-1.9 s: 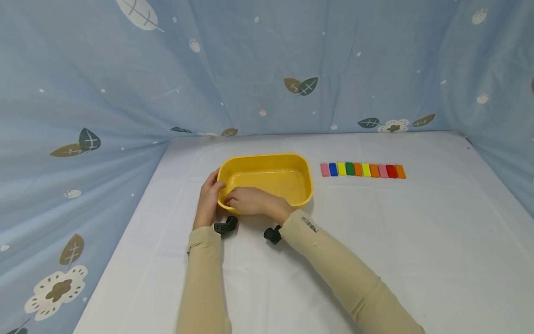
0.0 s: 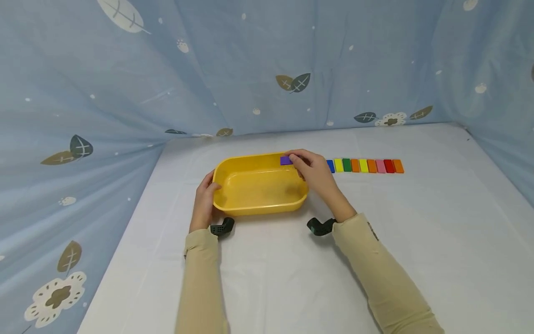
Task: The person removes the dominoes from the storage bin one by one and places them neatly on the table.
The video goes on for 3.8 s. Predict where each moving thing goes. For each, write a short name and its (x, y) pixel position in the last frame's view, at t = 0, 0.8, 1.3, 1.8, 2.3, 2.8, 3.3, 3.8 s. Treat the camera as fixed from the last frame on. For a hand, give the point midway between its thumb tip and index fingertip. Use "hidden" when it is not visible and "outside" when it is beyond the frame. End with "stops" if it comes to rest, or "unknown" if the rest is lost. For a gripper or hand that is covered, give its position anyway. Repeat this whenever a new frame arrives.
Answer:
purple domino: (286, 161) (326, 152) (375, 146) (408, 155) (419, 158) (415, 161) (408, 165) (406, 166)
right hand: (287, 156) (332, 146) (379, 140) (413, 151) (425, 156) (423, 158) (417, 163) (414, 166)

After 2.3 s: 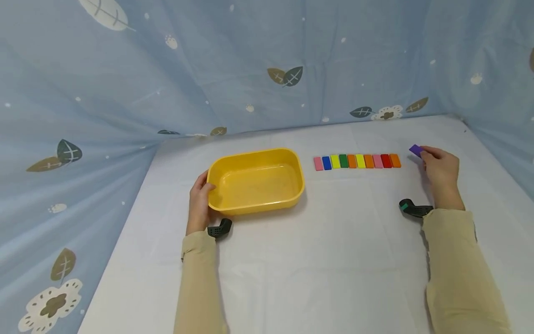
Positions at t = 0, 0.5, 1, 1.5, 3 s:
purple domino: (416, 150) (413, 153) (406, 157) stops
right hand: (423, 147) (421, 150) (414, 155) (411, 158) (413, 161)

